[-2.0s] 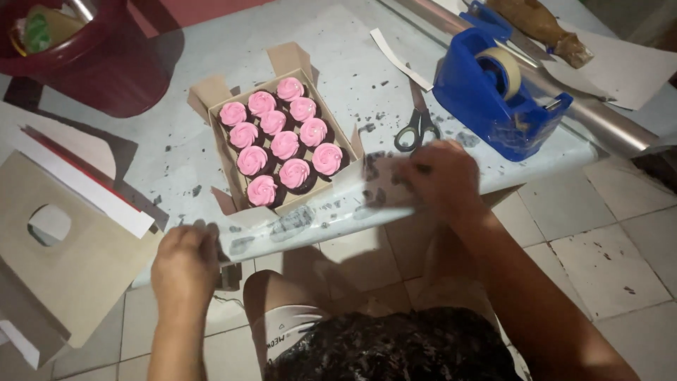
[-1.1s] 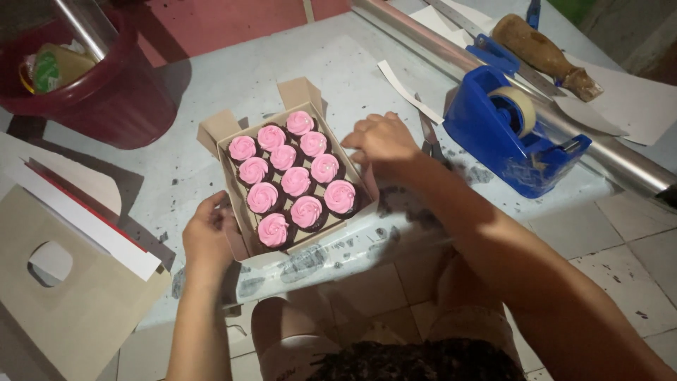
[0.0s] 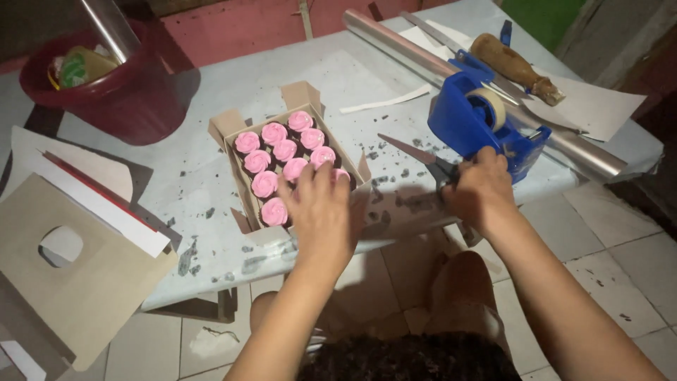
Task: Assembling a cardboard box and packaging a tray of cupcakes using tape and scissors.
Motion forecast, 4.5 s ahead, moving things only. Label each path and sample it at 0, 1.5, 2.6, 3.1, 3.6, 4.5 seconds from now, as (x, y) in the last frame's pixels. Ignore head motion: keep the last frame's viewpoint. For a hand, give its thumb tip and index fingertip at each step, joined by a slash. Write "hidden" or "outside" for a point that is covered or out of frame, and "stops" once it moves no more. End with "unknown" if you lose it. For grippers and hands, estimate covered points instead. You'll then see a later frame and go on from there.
cardboard tray of pink cupcakes: (292, 169) (290, 200) (291, 199) (291, 199) (292, 199) (267, 191)
black-handled scissors: (432, 162) (369, 157) (367, 156) (365, 156) (376, 154) (378, 160)
left hand: (352, 203)/(344, 185) (360, 236)/(364, 223) (361, 241)/(369, 224) (364, 238)/(368, 223) (364, 239)/(367, 224) (284, 265)/(205, 249)
right hand: (443, 192)/(460, 179) (377, 184)/(399, 192) (373, 185)/(399, 187) (368, 186)/(395, 190) (385, 181)/(408, 181) (394, 186)/(413, 185)

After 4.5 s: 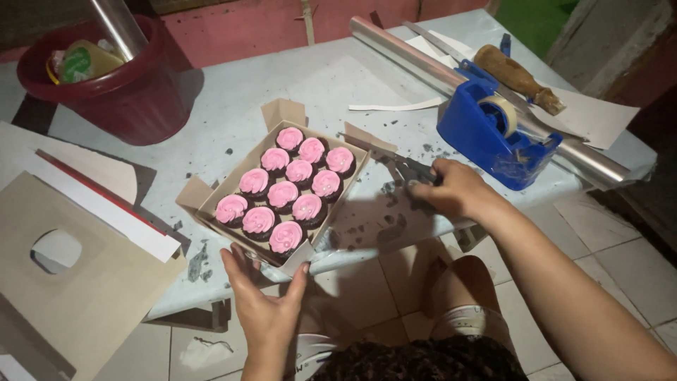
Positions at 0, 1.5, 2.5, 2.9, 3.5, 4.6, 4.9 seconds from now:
cardboard tray of pink cupcakes: (284, 193) (296, 169) (299, 169) (289, 176) (291, 181) (296, 161) (303, 167)
black-handled scissors: (402, 163) (392, 152) (388, 147) (400, 154) (416, 174) (405, 156) (388, 145)
left hand: (303, 269)/(221, 252) (364, 189)/(364, 190) (372, 196)/(368, 200) (330, 232)/(340, 227) (334, 239)/(246, 215) (361, 198)/(363, 193) (352, 224)/(354, 221)
right hand: (413, 189)/(430, 189) (400, 183)/(418, 185) (393, 177)/(406, 179) (408, 180)/(423, 185) (437, 200)/(434, 201) (413, 192)/(433, 193) (403, 176)/(411, 176)

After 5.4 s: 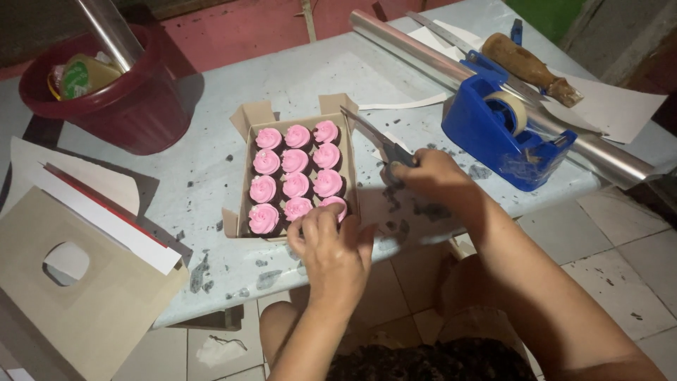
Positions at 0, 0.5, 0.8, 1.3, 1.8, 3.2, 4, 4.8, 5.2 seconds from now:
cardboard tray of pink cupcakes: (296, 176) (297, 175) (295, 175) (280, 181) (280, 182) (281, 162) (285, 166) (282, 170) (280, 174)
black-handled scissors: (385, 144) (386, 141) (398, 145) (388, 144) (399, 151) (416, 160) (380, 142) (393, 146) (391, 150)
left hand: (367, 229)/(354, 228) (365, 220)/(356, 226) (353, 230)/(347, 230) (321, 251)/(314, 249) (319, 258)/(312, 258) (362, 179)/(361, 168) (366, 195)/(363, 194) (352, 218)/(345, 218) (347, 226)/(341, 228)
right hand: (392, 172)/(410, 180) (392, 167)/(410, 171) (407, 166)/(420, 175) (399, 170)/(412, 172) (409, 181)/(418, 187) (432, 194)/(439, 189) (387, 169)/(400, 172) (397, 182)/(410, 187) (404, 179)/(414, 184)

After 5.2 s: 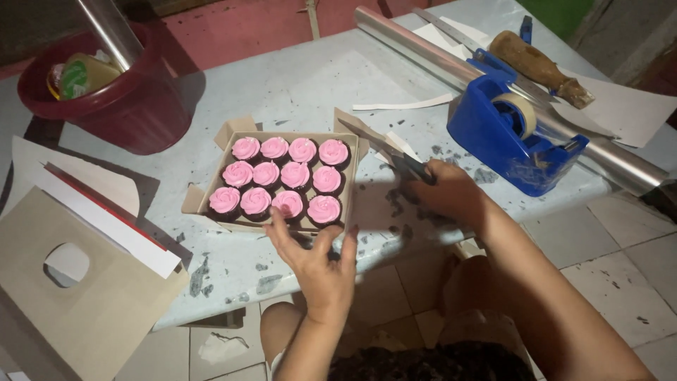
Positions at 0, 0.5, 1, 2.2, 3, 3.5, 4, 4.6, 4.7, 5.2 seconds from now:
cardboard tray of pink cupcakes: (281, 179) (295, 173) (302, 161) (292, 157) (299, 155) stops
black-handled scissors: (396, 156) (409, 154) (412, 165) (426, 147) stops
red and white cardboard box lid with window: (79, 277) (79, 277) (79, 277) (79, 277) (23, 302) outside outside outside outside outside
left hand: (349, 233)/(343, 235) (333, 243)/(328, 251) (310, 232)/(300, 232) (301, 218)/(249, 197) (59, 326)/(56, 300) unknown
right hand: (408, 186)/(419, 190) (425, 183)/(434, 185) (427, 200)/(439, 205) (365, 188)/(367, 158) (354, 230)/(353, 238) outside outside (450, 347)/(440, 344) (446, 339)/(440, 345) (491, 345)/(487, 353)

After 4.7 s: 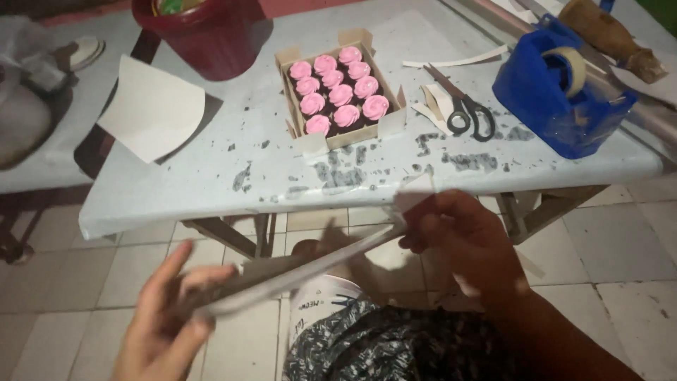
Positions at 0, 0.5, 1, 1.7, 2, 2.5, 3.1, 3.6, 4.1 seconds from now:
red and white cardboard box lid with window: (307, 270) (369, 285) (382, 339) (382, 358) (387, 355) (373, 330) (376, 319) (375, 317) (396, 313)
left hand: (204, 337)/(194, 254) (287, 332)/(290, 308) outside/(309, 373) outside/(340, 376) outside/(346, 369) (332, 377)/outside outside (379, 367)/(367, 380) outside/(374, 374)
right hand: (425, 221)/(419, 228) (469, 248)/(464, 254) (484, 366)/(479, 342) outside/(459, 370) outside/(464, 374) (445, 355)/(432, 348) (428, 350)/(424, 318) (413, 356)/(430, 366) (413, 359)/(431, 364)

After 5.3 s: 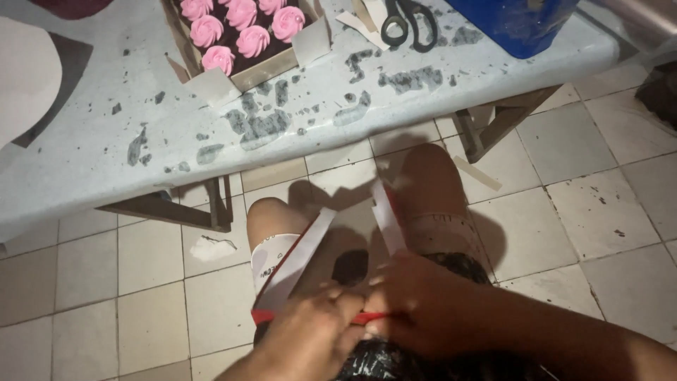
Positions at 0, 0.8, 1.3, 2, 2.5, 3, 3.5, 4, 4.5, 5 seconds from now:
red and white cardboard box lid with window: (344, 270) (333, 287) (298, 288) (312, 300) (298, 301) (297, 294) (299, 283) (303, 282) (300, 284) (320, 277)
left hand: (364, 332)/(358, 313) (212, 299)/(199, 309) (331, 293)/(325, 243) (232, 333)/(223, 336) (210, 357)/(201, 314) (236, 372)/(246, 349) (259, 357)/(253, 355) (290, 380)/(293, 348) (305, 349)/(294, 362) (314, 360)/(320, 344)
right hand: (370, 323)/(404, 333) (426, 287)/(424, 256) (387, 317)/(325, 284) (398, 287)/(370, 290) (389, 261)/(387, 270) (365, 305)/(361, 308) (361, 302)/(369, 303) (356, 290)/(335, 251) (355, 313)/(353, 318) (335, 317)/(354, 310)

